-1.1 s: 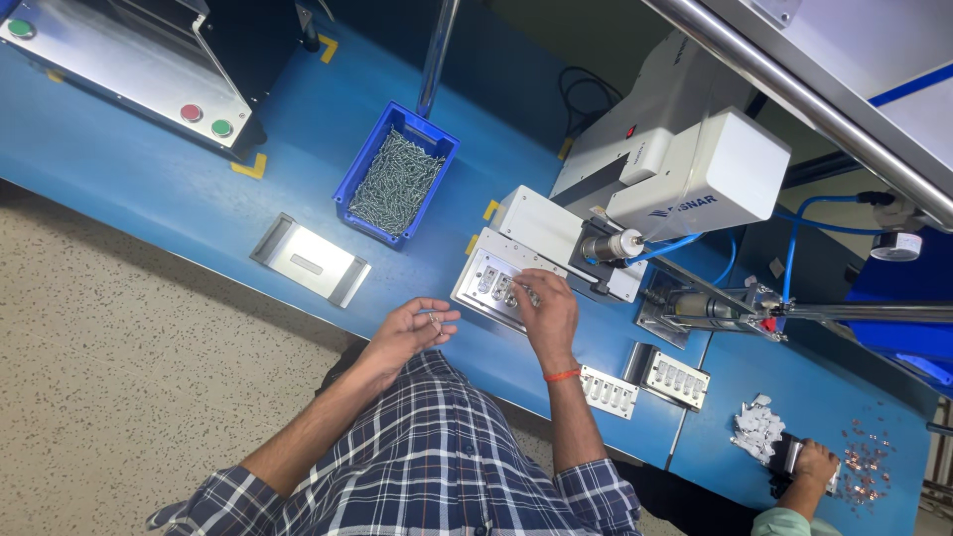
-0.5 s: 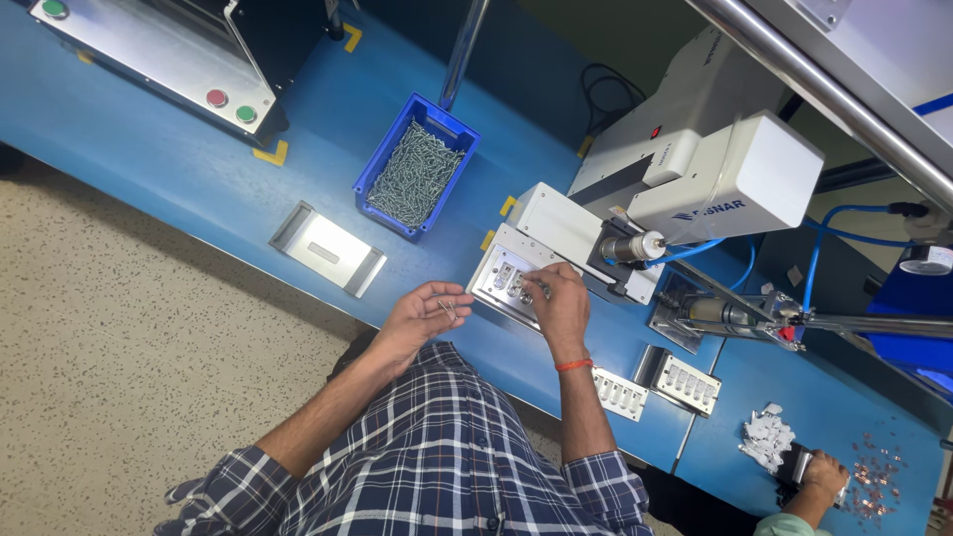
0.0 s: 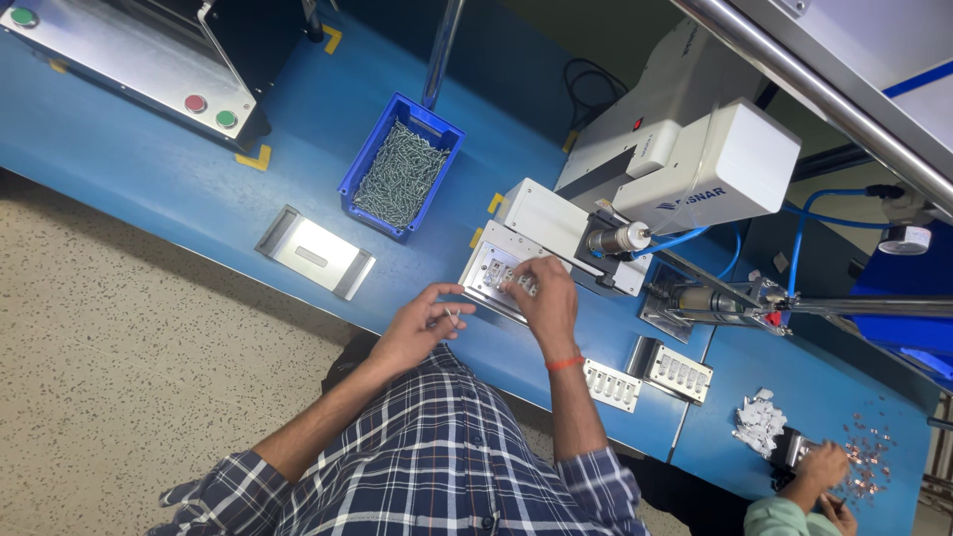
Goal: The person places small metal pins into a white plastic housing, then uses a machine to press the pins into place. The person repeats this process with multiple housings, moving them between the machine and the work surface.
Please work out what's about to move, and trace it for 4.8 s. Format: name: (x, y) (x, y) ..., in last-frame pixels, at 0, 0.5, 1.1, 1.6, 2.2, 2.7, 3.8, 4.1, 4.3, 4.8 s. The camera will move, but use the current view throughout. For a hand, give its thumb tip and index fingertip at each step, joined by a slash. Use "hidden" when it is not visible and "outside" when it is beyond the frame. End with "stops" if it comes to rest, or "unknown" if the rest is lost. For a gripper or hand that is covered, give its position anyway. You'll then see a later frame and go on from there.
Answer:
white five-slot housing: (512, 284) (512, 284) (512, 284) (512, 284) (503, 269) (309, 245) (313, 253) stops
handful of small metal pins: (450, 317) (458, 327) (416, 312) (404, 312) hidden hidden hidden hidden hidden (403, 196)
left hand: (453, 318)/(461, 289) (460, 331)/(470, 284) (432, 315)/(433, 291) (420, 313)/(421, 293) (380, 320)/(382, 307) (310, 321)/(316, 325) (398, 192)/(395, 163) (404, 185)/(397, 168) (400, 166)/(390, 161) (411, 170)/(415, 173)
right hand: (501, 288)/(512, 274) (464, 333)/(467, 321) (508, 277)/(510, 269) (497, 279)/(510, 263) (486, 303)/(506, 246) (300, 269)/(322, 224) (451, 391)/(492, 361) (460, 399)/(494, 370) (476, 403)/(493, 374) (625, 394)/(645, 370)

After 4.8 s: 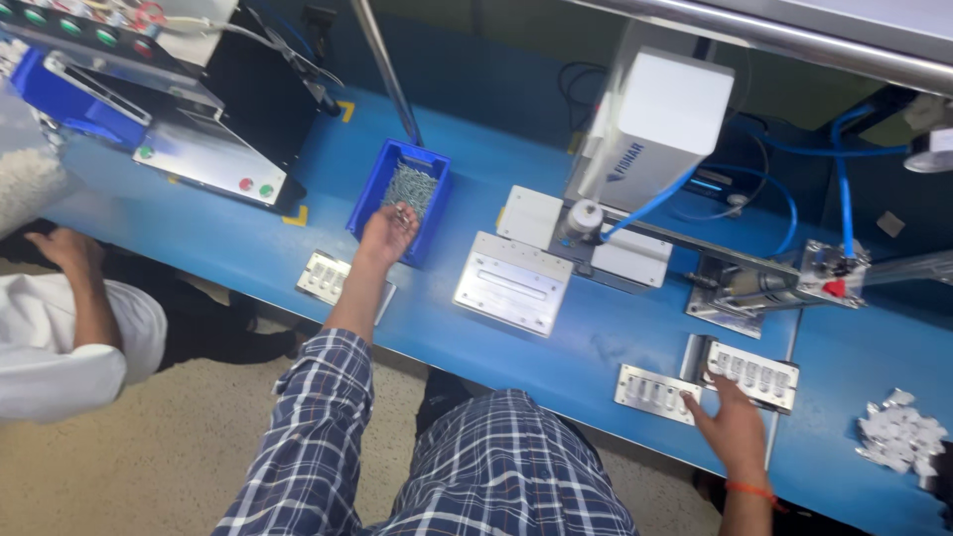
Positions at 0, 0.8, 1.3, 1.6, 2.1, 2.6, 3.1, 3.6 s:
white five-slot housing: (750, 374) (718, 361) (507, 287) (502, 278) (505, 275) (506, 290) stops
handful of small metal pins: (399, 220) (433, 347) (444, 352) (428, 351) (437, 338) (425, 375) (411, 376) (431, 355)
left hand: (401, 196)/(407, 198) (434, 326)/(440, 318) (442, 335)/(451, 329) (430, 327)/(437, 323) (436, 319)/(444, 312) (424, 351)/(431, 344) (410, 356)/(419, 352) (434, 337)/(443, 338)
right hand: (677, 399)/(702, 370) (698, 386)/(708, 327) (500, 316)/(506, 259) (495, 311)/(502, 251) (493, 310)/(504, 248) (642, 236)/(653, 215) (650, 168)/(655, 141) (603, 378)/(629, 358)

